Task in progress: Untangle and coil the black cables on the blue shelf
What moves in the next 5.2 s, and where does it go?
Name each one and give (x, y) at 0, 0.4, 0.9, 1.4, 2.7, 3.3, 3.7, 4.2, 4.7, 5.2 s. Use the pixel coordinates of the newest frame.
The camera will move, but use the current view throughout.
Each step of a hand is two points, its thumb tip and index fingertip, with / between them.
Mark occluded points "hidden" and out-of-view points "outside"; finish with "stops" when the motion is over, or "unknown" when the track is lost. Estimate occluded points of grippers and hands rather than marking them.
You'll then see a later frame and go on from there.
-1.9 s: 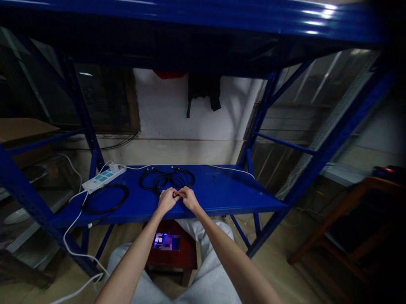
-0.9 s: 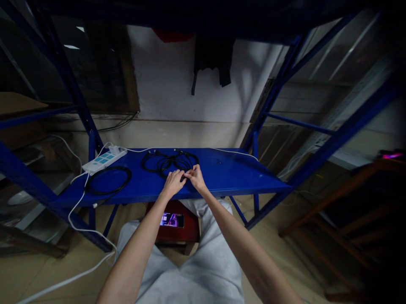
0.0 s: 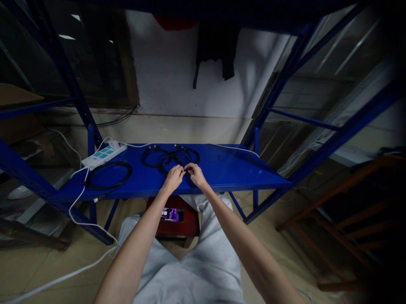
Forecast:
left hand: (184, 172)/(184, 174) (181, 173)/(185, 171) (181, 175)/(185, 171) (181, 171)/(183, 173) (181, 171)/(183, 171) (174, 170)/(174, 167) (174, 169)/(176, 170) stops
right hand: (189, 173)/(185, 170) (184, 174)/(183, 172) (183, 174)/(184, 173) (182, 174)/(183, 174) (186, 173)/(185, 173) (185, 174)/(184, 174) (181, 174)/(179, 174) (182, 173)/(179, 171) (180, 172)/(178, 171) (179, 171)/(177, 170)

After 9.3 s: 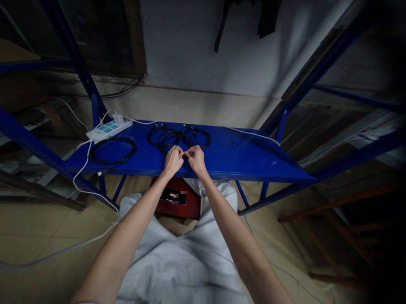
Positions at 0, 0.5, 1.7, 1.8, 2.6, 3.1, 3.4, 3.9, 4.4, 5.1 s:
right hand: (186, 152)/(186, 154) (186, 152)/(186, 153) (190, 155)/(187, 155) (190, 155)/(188, 155) (186, 153)/(184, 156) (181, 156)/(181, 158) (181, 156)/(181, 157) (179, 157)/(178, 159) (181, 155)/(181, 159) (185, 155)/(183, 156)

